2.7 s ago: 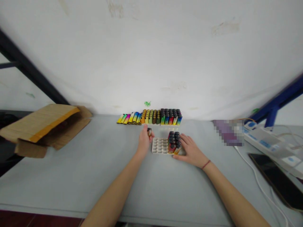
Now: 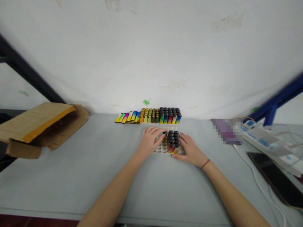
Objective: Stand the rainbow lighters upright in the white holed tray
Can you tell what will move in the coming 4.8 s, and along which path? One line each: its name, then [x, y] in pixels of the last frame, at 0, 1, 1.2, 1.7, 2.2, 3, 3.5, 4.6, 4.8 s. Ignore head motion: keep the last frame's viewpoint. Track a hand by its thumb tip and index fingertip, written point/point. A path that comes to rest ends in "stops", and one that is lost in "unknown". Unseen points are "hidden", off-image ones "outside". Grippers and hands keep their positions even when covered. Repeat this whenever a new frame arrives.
magenta rainbow lighter: [125, 118] [125, 117] [120, 114] [146, 130] [145, 132] [144, 135] [140, 133] [151, 132] [159, 137]
left hand: [164, 135]/[166, 131] [126, 116]/[124, 120] [123, 114]/[122, 116] [149, 130]/[149, 129] unknown

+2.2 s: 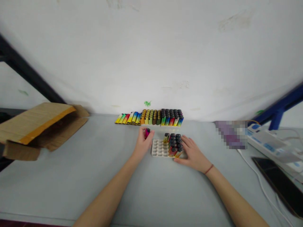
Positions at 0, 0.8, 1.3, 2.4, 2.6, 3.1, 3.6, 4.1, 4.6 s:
magenta rainbow lighter: [146, 134] [145, 138] [140, 136] [152, 134] [161, 140] [163, 141] [165, 142] stops

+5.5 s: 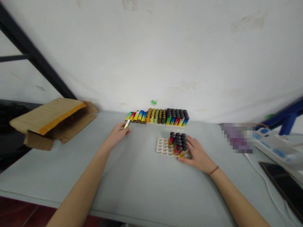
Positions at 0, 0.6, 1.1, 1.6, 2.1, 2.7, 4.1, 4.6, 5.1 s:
white-yellow gradient lighter: [127, 124] [156, 126] [152, 132] [149, 131] [151, 131] [170, 139] [171, 142] stops
green rainbow lighter: [128, 116] [128, 116] [128, 116] [128, 116] [128, 116] [128, 116] [129, 115] [123, 124] [124, 126]
left hand: [129, 128]/[130, 126] [158, 119]/[159, 122] [151, 124]/[152, 135] [147, 123]/[151, 135] [149, 125]/[153, 132] [171, 141]/[173, 138] [128, 122]/[129, 118] [125, 123]/[122, 122] [126, 126]/[123, 129]

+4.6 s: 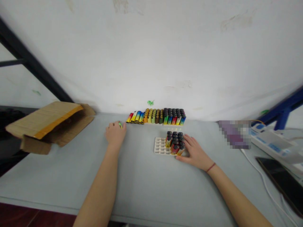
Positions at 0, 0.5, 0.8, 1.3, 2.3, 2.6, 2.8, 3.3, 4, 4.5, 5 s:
green rainbow lighter: [120, 125] [121, 128] [134, 127] [145, 132] [144, 132] [146, 132] [148, 133] [165, 140] [168, 143] [168, 143] [169, 145]
left hand: [123, 125]/[120, 124] [124, 127]/[121, 130] [131, 122]/[136, 125] [143, 123]/[147, 133] [143, 125]/[145, 134] [144, 125]/[147, 134] [145, 122]/[151, 131] [165, 138]/[164, 133] [168, 144]/[165, 140] [167, 144]/[166, 141] [149, 128]/[151, 126]

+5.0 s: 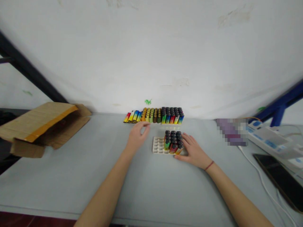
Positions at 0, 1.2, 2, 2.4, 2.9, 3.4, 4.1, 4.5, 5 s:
red rainbow lighter: [127, 117] [120, 124] [135, 128] [134, 124] [145, 125] [143, 132] [137, 130] [139, 129] [158, 131]
red rainbow lighter: hidden [124, 127] [138, 129] stops
left hand: [147, 127]/[149, 125] [124, 127]/[122, 127] [136, 130]/[135, 132] [134, 124]/[135, 123] [150, 125]/[144, 125] [139, 122]/[145, 132] [134, 124]/[139, 131] [137, 124]/[140, 132] [159, 132]/[159, 132]

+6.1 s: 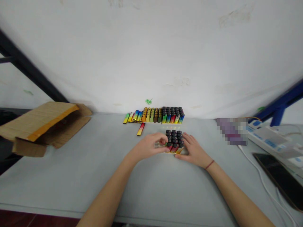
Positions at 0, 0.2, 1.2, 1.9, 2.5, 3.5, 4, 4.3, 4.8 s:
left hand: [169, 149]/[168, 145] [152, 130]/[153, 132] [136, 120]/[139, 124] [141, 119]/[147, 123] unknown

